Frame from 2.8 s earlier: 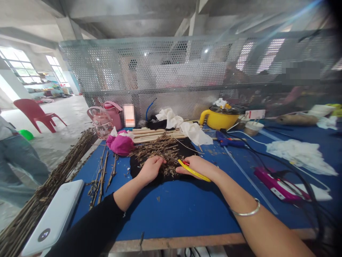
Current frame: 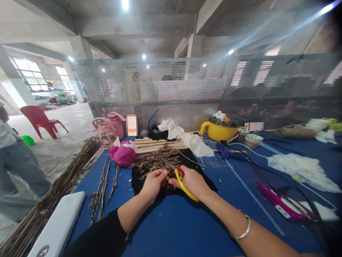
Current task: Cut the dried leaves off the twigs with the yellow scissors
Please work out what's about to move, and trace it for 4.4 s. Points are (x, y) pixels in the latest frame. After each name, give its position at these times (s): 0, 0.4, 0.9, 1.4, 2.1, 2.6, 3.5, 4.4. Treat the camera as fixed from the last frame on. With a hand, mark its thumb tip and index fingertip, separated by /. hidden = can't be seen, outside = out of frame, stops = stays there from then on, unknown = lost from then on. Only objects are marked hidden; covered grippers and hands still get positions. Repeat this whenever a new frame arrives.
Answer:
left hand: (170, 171)/(170, 175) (166, 168)/(166, 172) (168, 170)/(168, 175) (166, 169)/(167, 173) (167, 170)/(167, 176) (164, 167)/(164, 172) stops
right hand: (170, 181)/(180, 177) (171, 180)/(179, 176) (169, 181)/(178, 176) (170, 181)/(179, 177) (170, 183)/(179, 179) (170, 184)/(179, 178) (172, 180)/(182, 182) (170, 183)/(180, 184)

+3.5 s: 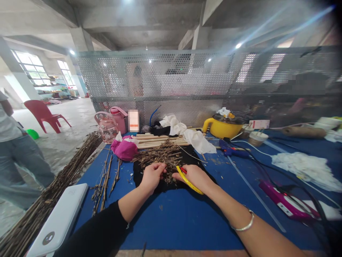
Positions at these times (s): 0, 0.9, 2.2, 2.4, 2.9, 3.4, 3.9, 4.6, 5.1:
yellow-handled scissors: (181, 172) (179, 174) (182, 171) (182, 170) (183, 171) (182, 171) (182, 172) (186, 164) (187, 163)
left hand: (167, 163)/(166, 169) (166, 164)/(166, 170) (166, 164)/(168, 167) (167, 164)/(167, 169) (166, 163)/(166, 166) (166, 163)/(167, 169) (166, 163)/(167, 168) (156, 158)/(157, 158) (160, 157)/(159, 163)
right hand: (173, 175)/(183, 178) (171, 178)/(181, 179) (176, 177)/(185, 176) (176, 176)/(186, 177) (176, 179)/(184, 175) (175, 177)/(187, 179) (175, 178)/(186, 177) (179, 168)/(189, 171) (179, 166)/(188, 168)

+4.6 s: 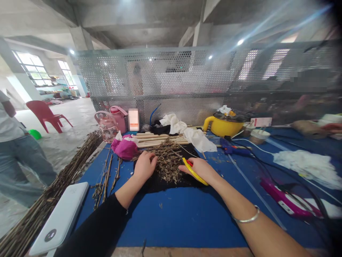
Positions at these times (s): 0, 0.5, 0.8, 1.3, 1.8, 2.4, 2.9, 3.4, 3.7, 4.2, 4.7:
yellow-handled scissors: (186, 163) (187, 161) (191, 158) (183, 167) (183, 166) (182, 167) (182, 169) (181, 168) (181, 169) stops
thin dried twig: hidden (160, 152) (177, 163) (172, 164) (175, 167) (172, 167) (173, 170) (172, 168) (172, 169) stops
left hand: (156, 156)/(157, 157) (159, 156)/(159, 161) (178, 172)/(175, 175) (186, 179)/(183, 186) (193, 188)/(188, 196) (191, 188)/(188, 196) (189, 187)/(188, 195) (189, 186)/(187, 194) (186, 184)/(186, 189) (187, 185)/(186, 187) (183, 185)/(187, 187)
right hand: (179, 166)/(190, 170) (179, 165)/(189, 166) (181, 159)/(189, 163) (175, 170)/(183, 171) (174, 171)/(183, 170) (174, 173)/(183, 173) (174, 175)/(183, 172) (173, 173)/(182, 174) (174, 175)/(182, 173) (173, 174)/(183, 175) (173, 177)/(180, 173)

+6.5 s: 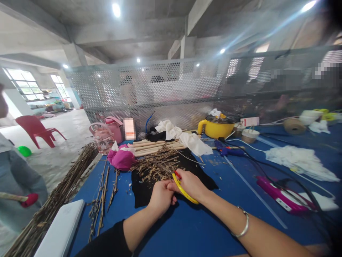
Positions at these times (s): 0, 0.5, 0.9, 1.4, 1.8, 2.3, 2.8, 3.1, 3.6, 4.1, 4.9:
left hand: (176, 189)/(180, 190) (178, 182)/(179, 189) (177, 181)/(179, 187) (174, 176)/(173, 187) (176, 178)/(174, 188) (173, 176)/(173, 185) (174, 177)/(175, 180) (171, 175)/(174, 178) (170, 175)/(171, 182) (170, 173)/(171, 178) (170, 173)/(169, 175)

